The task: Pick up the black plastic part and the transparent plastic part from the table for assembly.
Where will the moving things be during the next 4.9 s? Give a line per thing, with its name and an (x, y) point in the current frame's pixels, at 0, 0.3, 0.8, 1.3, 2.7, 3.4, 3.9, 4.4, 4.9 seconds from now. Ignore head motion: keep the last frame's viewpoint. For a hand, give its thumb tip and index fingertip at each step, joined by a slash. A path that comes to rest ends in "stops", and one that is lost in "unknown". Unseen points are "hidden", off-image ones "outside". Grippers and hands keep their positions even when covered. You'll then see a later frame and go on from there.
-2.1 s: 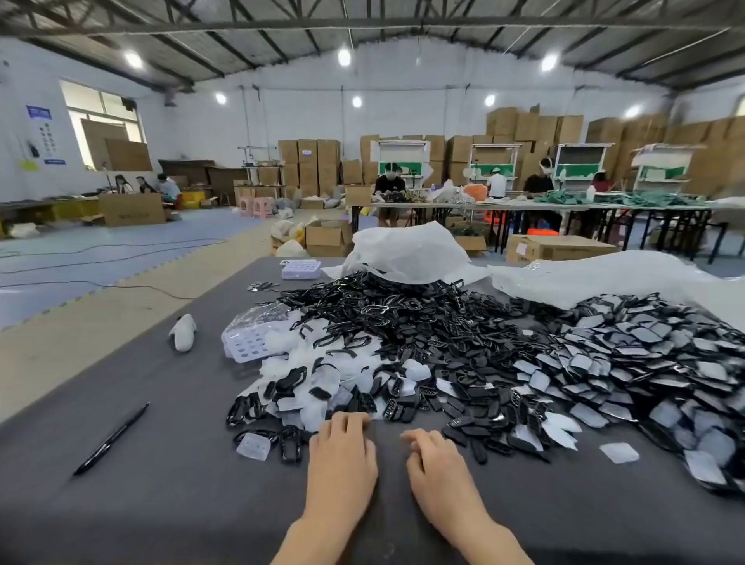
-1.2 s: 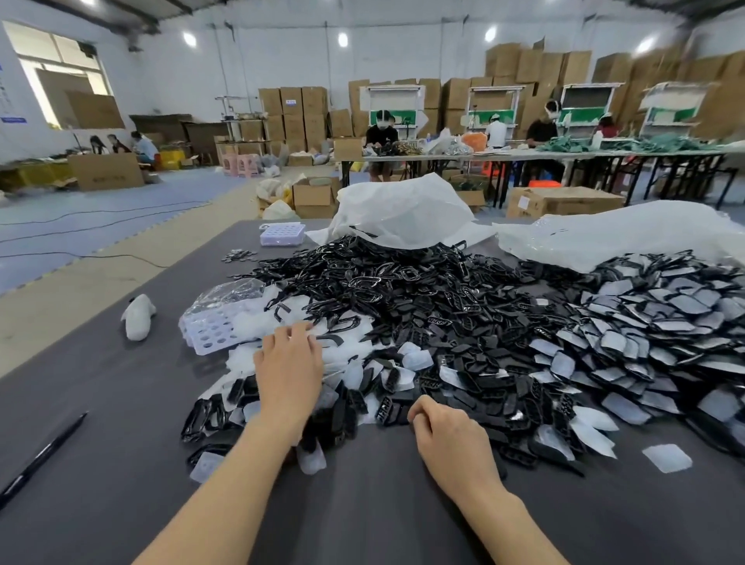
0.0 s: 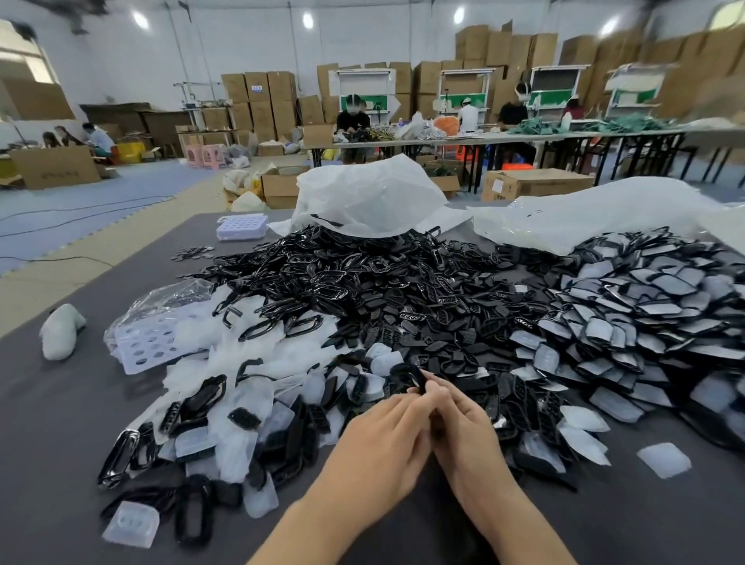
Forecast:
black plastic frame: (417, 382) (403, 375) (401, 377) (441, 382) (383, 352) (397, 363) (417, 353) (408, 345) (406, 349)
black plastic button insert: hidden hidden hidden (357, 381) (379, 350) (395, 363) (415, 352) (406, 343) (404, 347)
translucent plastic cover: hidden hidden hidden hidden (373, 387) (374, 388) (375, 389) (385, 362) (378, 367)
left hand: (429, 431)/(446, 392) (402, 385)/(396, 364) (385, 381)/(406, 360) (346, 381)/(351, 357) (367, 346)/(369, 349) (382, 360)/(389, 344) (375, 391)/(373, 384) (386, 366)/(396, 358) (381, 358)/(394, 358)
right hand: (425, 383)/(411, 375) (422, 384)/(417, 373) (395, 395)/(393, 389) (443, 384)/(437, 362) (399, 354)/(386, 337) (393, 365)/(386, 354) (416, 350)/(414, 339) (410, 346)/(401, 339) (408, 349)/(400, 342)

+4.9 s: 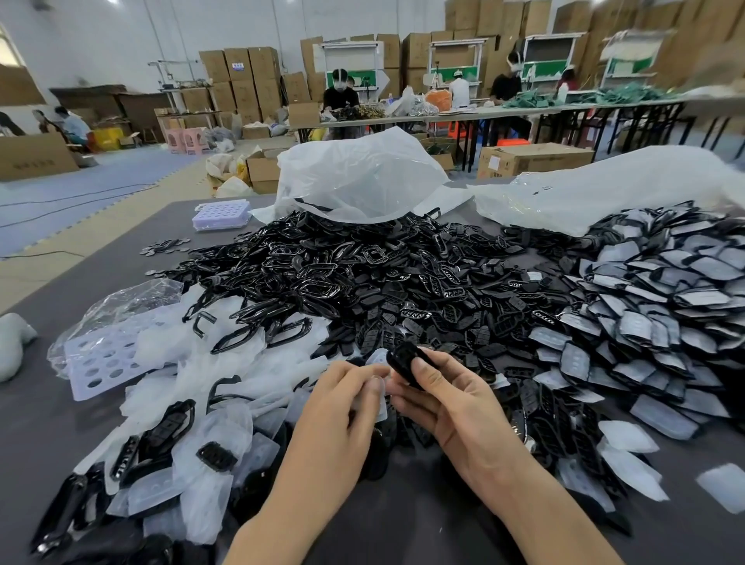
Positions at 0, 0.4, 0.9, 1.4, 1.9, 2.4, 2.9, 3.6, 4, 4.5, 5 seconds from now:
black plastic frame: (411, 363) (406, 364) (393, 380) (391, 377) (400, 383) (415, 384) (406, 388) (411, 389) (412, 388) (406, 384) (402, 380)
translucent plastic cover: (378, 389) (391, 396) (384, 386) (385, 377) (394, 382) (411, 383) (401, 389) (407, 388) (409, 387) (404, 383) (400, 380)
left hand: (381, 377)/(397, 376) (385, 381)/(390, 380) (374, 375)/(377, 377) (377, 372)/(377, 371) (391, 385)/(380, 392) (381, 385)/(401, 374) (390, 391)/(396, 386) (379, 385)/(401, 378) (389, 389)/(404, 380) (387, 386)/(402, 379) (378, 380)/(395, 376)
right hand: (415, 364)/(404, 354) (407, 372)/(413, 368) (387, 379)/(390, 381) (396, 374)/(390, 366) (396, 380)/(388, 370) (393, 383)/(397, 368) (402, 377)/(390, 374) (392, 386)/(391, 372) (395, 389)/(388, 374) (396, 382)/(396, 368) (410, 370)/(393, 365)

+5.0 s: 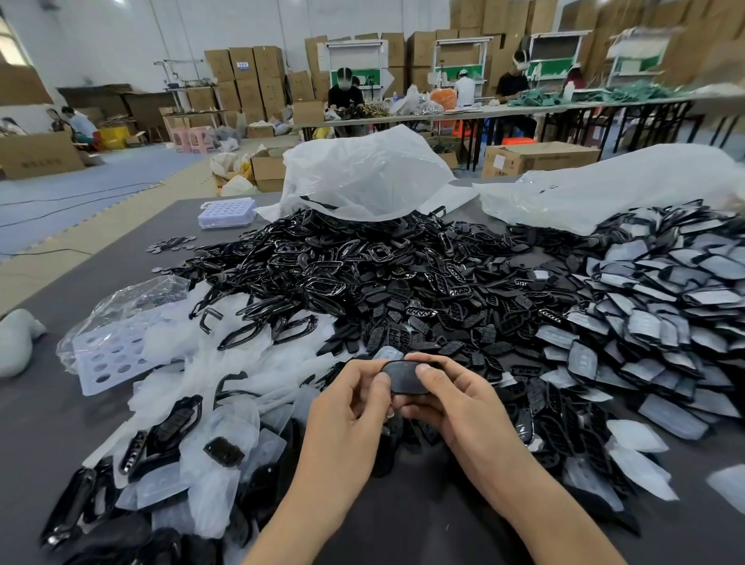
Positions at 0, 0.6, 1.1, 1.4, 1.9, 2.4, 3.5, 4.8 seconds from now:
black plastic frame: (410, 377) (417, 390) (418, 401) (426, 404) (440, 390) (429, 392) (408, 390) hidden
translucent plastic cover: (407, 377) (415, 390) (418, 402) (426, 406) (440, 390) (429, 393) (404, 390) hidden
left hand: (385, 377)/(402, 374) (399, 387)/(421, 376) (391, 390)/(420, 374) (402, 390)/(424, 368) (431, 450)/(465, 418) (385, 376)/(401, 362) (382, 378)/(411, 369) (367, 372)/(365, 365)
right hand: (417, 367)/(400, 362) (407, 384)/(403, 376) (393, 389)/(409, 388) (406, 384)/(433, 394) (429, 368)/(456, 382) (409, 369)/(435, 381) (416, 383)/(406, 379) (410, 378)/(406, 358)

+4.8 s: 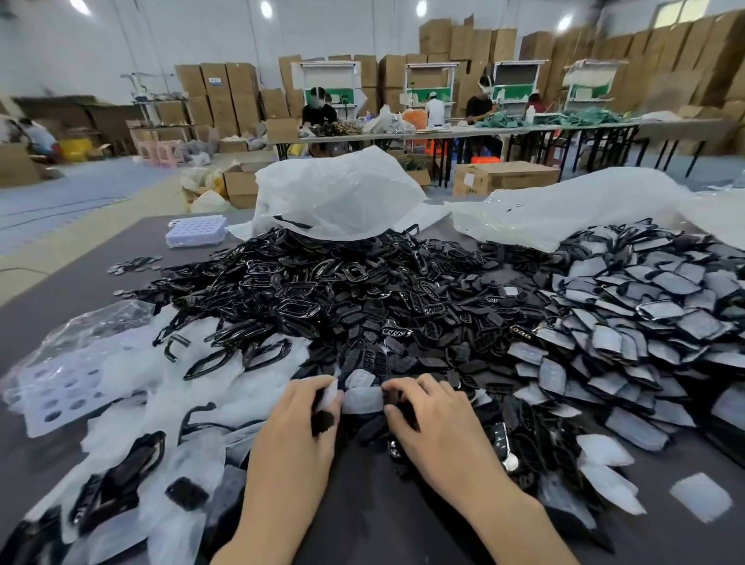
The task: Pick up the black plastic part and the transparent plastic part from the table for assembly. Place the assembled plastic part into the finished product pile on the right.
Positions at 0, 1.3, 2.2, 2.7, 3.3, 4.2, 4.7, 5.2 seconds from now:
black plastic button insert: (322, 419) hidden (366, 392) (363, 388) (363, 399) (371, 388) (397, 370) hidden
black plastic frame: hidden (363, 313) (380, 392) (367, 389) (363, 400) (375, 391) (400, 374) (376, 389)
translucent plastic cover: hidden hidden hidden hidden hidden (363, 423) (375, 423) (371, 402)
left hand: (341, 398)/(339, 392) (294, 369)/(314, 350) (361, 414)/(366, 387) (352, 386)/(350, 386) (357, 396)/(360, 384) (361, 390)/(379, 384) (365, 405)/(373, 406) (357, 396)/(355, 399)
right hand: (385, 402)/(381, 381) (348, 312)/(357, 340) (397, 388)/(380, 388) (383, 389)/(370, 370) (373, 400)/(363, 379) (380, 397)/(369, 381) (400, 379)/(400, 371) (371, 399)/(380, 398)

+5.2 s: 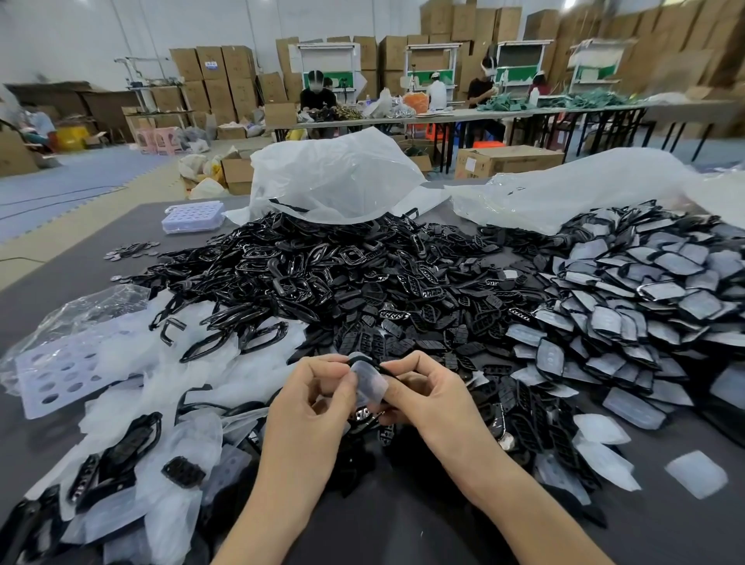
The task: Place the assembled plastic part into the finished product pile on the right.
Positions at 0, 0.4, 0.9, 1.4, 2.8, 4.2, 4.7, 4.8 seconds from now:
black plastic frame: (372, 369) (366, 377) (379, 378) (380, 377) (416, 381) hidden hidden hidden
translucent plastic cover: (368, 382) (369, 378) (375, 378) (378, 377) (416, 381) hidden hidden hidden
left hand: (354, 376)/(352, 379) (351, 376)/(356, 364) (358, 381)/(368, 371) (358, 381)/(372, 371) (413, 453)/(445, 412) (373, 407)/(392, 371) (359, 423)/(342, 381) (356, 416)/(345, 380)
right hand: (368, 379)/(377, 378) (386, 360)/(368, 365) (382, 368)/(376, 362) (389, 366)/(375, 362) (406, 363)/(434, 373) (617, 295)/(673, 305) (392, 392)/(397, 349) (388, 395)/(390, 354)

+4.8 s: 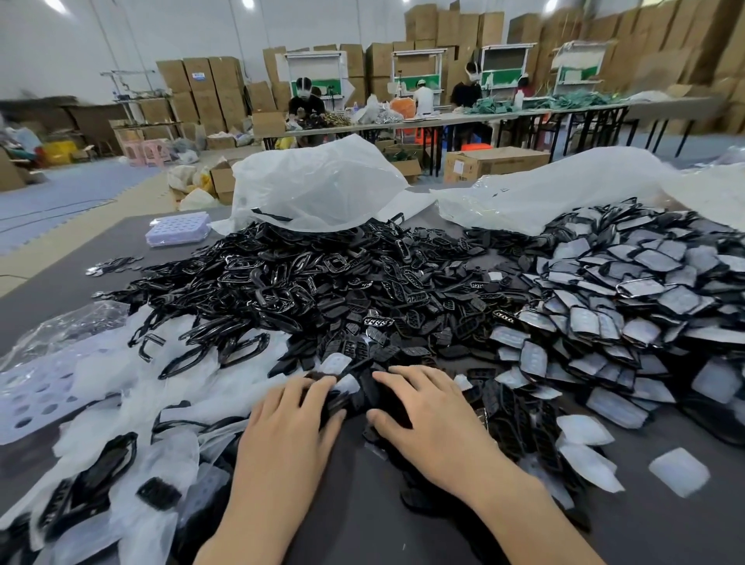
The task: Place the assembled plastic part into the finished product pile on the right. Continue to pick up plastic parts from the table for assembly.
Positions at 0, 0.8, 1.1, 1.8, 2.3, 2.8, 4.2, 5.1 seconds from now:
black plastic button insert: hidden (350, 401) (322, 398) hidden hidden hidden (350, 387) (386, 359)
black plastic frame: hidden hidden hidden (308, 300) (401, 364) (377, 367) (350, 388) (392, 360)
left hand: (339, 427)/(327, 390) (358, 414)/(360, 368) (340, 404)/(338, 393) (323, 397)/(317, 415) (327, 392)/(331, 427) (321, 384)/(333, 418) (331, 386)/(328, 381) (325, 408)/(323, 412)
right hand: (369, 405)/(373, 362) (364, 388)/(355, 387) (351, 339)/(332, 326) (305, 297)/(306, 324) (407, 359)/(390, 363) (385, 364)/(367, 360) (366, 382)/(344, 378) (399, 362)/(394, 352)

